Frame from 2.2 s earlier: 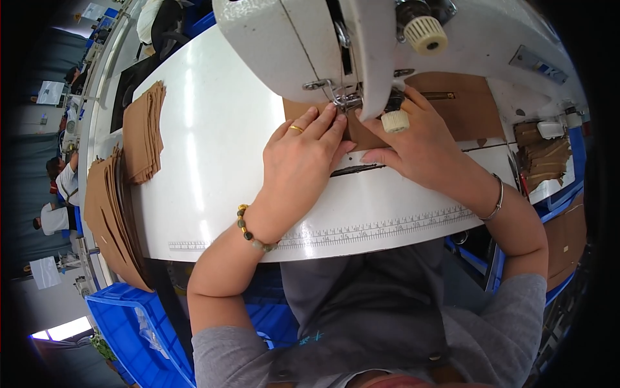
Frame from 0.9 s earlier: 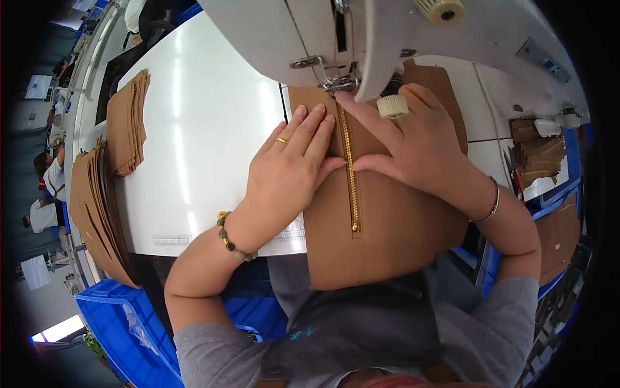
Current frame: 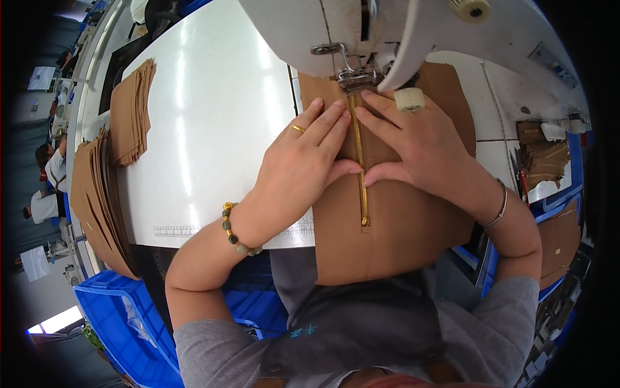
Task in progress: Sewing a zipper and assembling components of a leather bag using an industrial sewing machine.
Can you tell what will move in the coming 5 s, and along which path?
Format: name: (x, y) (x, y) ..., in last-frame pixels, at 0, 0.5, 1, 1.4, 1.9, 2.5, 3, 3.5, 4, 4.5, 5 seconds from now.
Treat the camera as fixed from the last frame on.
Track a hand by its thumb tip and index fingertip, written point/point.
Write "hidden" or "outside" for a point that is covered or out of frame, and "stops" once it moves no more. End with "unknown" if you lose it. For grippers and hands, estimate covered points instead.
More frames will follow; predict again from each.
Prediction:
large brown bag panel with gold zipper: (389, 170) (390, 164) (396, 160) (392, 154) (390, 159) (415, 136) (414, 138) (405, 148) (392, 162) (396, 163) (388, 162)
left hand: (351, 169)/(345, 112) (351, 162)/(343, 107) (346, 149)/(341, 107) (321, 215)/(322, 204) (350, 236)/(356, 221) (370, 238)/(367, 211) (369, 242)/(365, 219) (355, 248)/(373, 221) (341, 255)/(352, 236) (349, 212)/(349, 162) (356, 228)/(349, 155)
right hand: (367, 180)/(363, 110) (368, 173)/(364, 105) (370, 249)/(350, 223) (404, 257)/(381, 213) (403, 268)/(387, 215) (463, 202)/(465, 181) (454, 165)/(452, 141) (461, 112)/(456, 93) (371, 252)/(361, 219) (376, 259)/(368, 222) (372, 219)/(368, 152)

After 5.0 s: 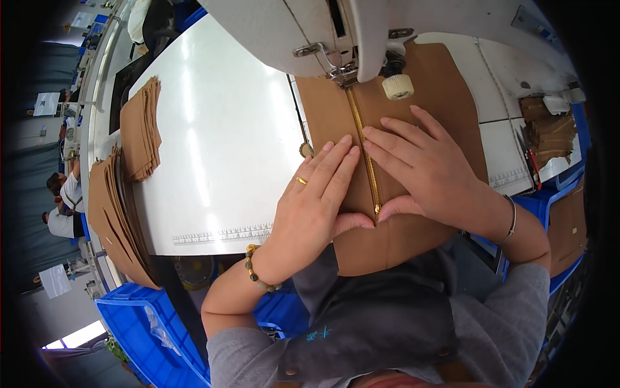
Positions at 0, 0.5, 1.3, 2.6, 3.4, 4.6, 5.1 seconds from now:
large brown bag panel with gold zipper: (393, 153) (399, 152) (391, 125) (386, 113) (382, 95) (376, 89) (377, 90)
left hand: (368, 222)/(354, 150) (369, 222)/(360, 152) (357, 158)/(342, 93) (359, 166)/(349, 117) (361, 153)/(346, 109) (361, 148)/(347, 98) (360, 141)/(342, 96)
right hand: (384, 212)/(373, 146) (389, 212)/(375, 145) (373, 150)/(361, 102) (378, 147)/(366, 112) (376, 132)/(368, 101) (375, 138)/(361, 93) (371, 130)/(359, 87)

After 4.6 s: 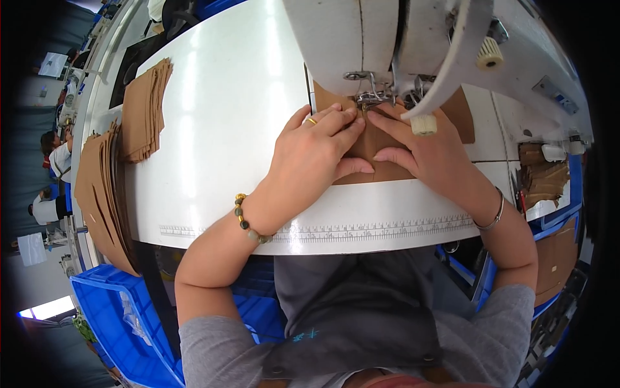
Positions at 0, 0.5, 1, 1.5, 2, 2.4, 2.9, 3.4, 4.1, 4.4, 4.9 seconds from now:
large brown bag panel with gold zipper: (389, 114) (390, 115) (392, 114) (393, 122) (395, 119) (394, 120) (393, 118) (392, 117) (423, 142) (412, 150) (414, 153)
left hand: (366, 168)/(361, 119) (366, 161)/(356, 115) (365, 159)/(355, 115) (369, 161)/(359, 113) (370, 161)/(362, 113) (372, 161)/(359, 115) (370, 161)/(357, 116) (369, 160)/(358, 115) (383, 245)/(370, 209) (377, 250)/(368, 220) (370, 180)/(356, 124)
right hand: (380, 160)/(375, 116) (378, 152)/(374, 109) (379, 150)/(382, 113) (450, 143)/(457, 125) unknown

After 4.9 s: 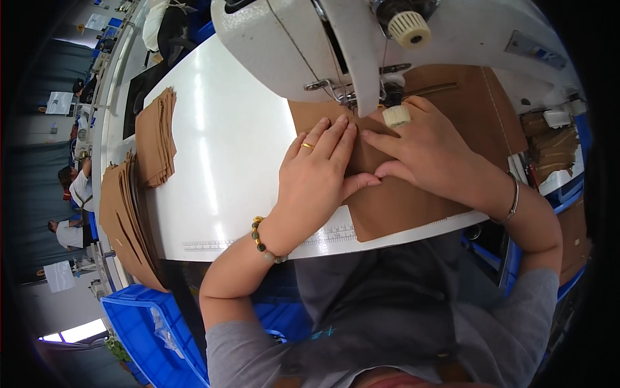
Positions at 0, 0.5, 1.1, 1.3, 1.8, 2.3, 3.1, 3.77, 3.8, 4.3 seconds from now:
large brown bag panel with gold zipper: (412, 144) (419, 136) (422, 135) (421, 135) (429, 134) (427, 140) (456, 144) (442, 147) (434, 154) (389, 225)
red-handled thread snips: (529, 173) (529, 173) (529, 173) (529, 173) (529, 173) (529, 173) (529, 173) (529, 173) (529, 173) (555, 174)
left hand: (372, 178)/(349, 125) (369, 180)/(346, 127) (367, 177)/(343, 125) (367, 175)/(345, 122) (366, 174)/(346, 120) (367, 172)/(345, 117) (350, 160)/(349, 124) (353, 199)/(338, 140) (351, 209)/(337, 149) (349, 254)/(336, 206)
right hand: (380, 172)/(372, 136) (376, 170)/(364, 131) (376, 165)/(368, 128) (374, 162)/(367, 126) (401, 72)/(401, 70) (405, 101)/(434, 105) (237, 221)/(265, 114) (428, 202)/(433, 181) (469, 186)/(474, 175) (557, 177)/(560, 177)

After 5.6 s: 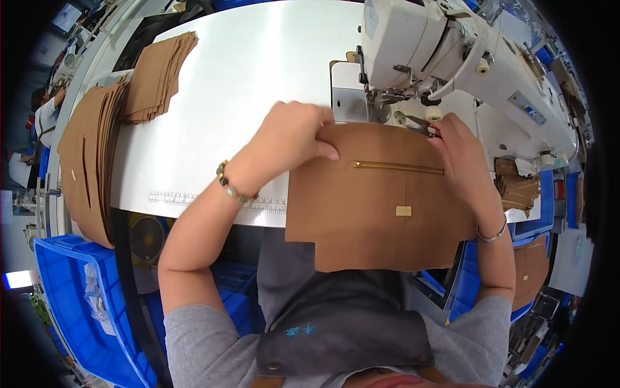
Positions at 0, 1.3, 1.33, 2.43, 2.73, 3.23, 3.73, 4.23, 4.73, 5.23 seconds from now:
large brown bag panel with gold zipper: (386, 196) (391, 233) (388, 219) (525, 272) stops
red-handled thread snips: (422, 125) (488, 163) stops
brown zipper with gold slider: hidden hidden hidden hidden hidden hidden (527, 191) (531, 205) (398, 218) (393, 222)
left hand: (328, 147)/(318, 127) (345, 236)/(343, 187) (346, 232)/(339, 175) (350, 155)/(350, 119) (348, 156)/(349, 121) (329, 141)/(329, 102) (308, 112)/(305, 83) (333, 123)/(332, 95) (351, 105)/(350, 94) (342, 111)/(355, 95)
right hand: (431, 141)/(432, 123) (451, 237)/(457, 229) (478, 242)/(482, 234) (413, 168)/(439, 128) (355, 187)/(368, 133) (494, 200)/(500, 193) (530, 204)/(532, 195) (548, 210)/(555, 198) (408, 205)/(412, 196) (408, 202)/(407, 196)

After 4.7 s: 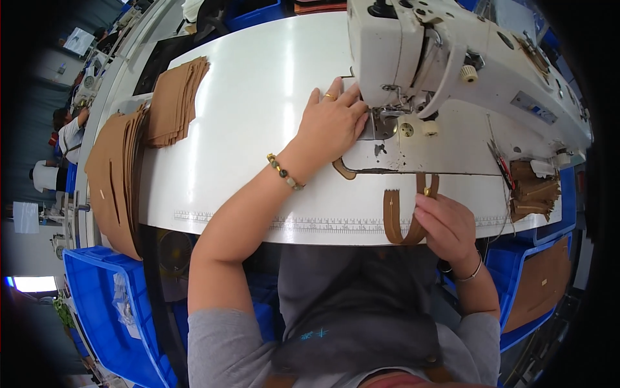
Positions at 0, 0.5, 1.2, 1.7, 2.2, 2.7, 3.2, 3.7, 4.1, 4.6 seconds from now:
brown zipper with gold slider: (407, 233) (402, 237) (404, 247) (408, 245) (406, 228) (409, 205) (406, 206) (405, 195) (409, 203) (397, 278)
small brown rectangular fabric piece: hidden hidden (175, 97) (248, 114) (373, 204) (383, 193) (389, 197) (389, 190) (391, 189) (396, 183)
left hand: (360, 119)/(358, 108) (352, 127)/(364, 109) (174, 116)/(174, 116) (221, 127)/(230, 107) (342, 225)/(343, 217) (351, 171)/(353, 159) (367, 176)/(374, 142) (369, 167)/(374, 132) (363, 214)/(376, 184) (357, 235)/(374, 215)
right hand: (418, 219)/(419, 211) (417, 215)/(414, 211) (418, 219)/(419, 212) (416, 218)/(427, 211) (407, 197)/(394, 182) (398, 166)/(383, 148) (394, 158)/(391, 148) (398, 150)/(391, 142) (403, 170)/(388, 159) (393, 266)/(382, 242)

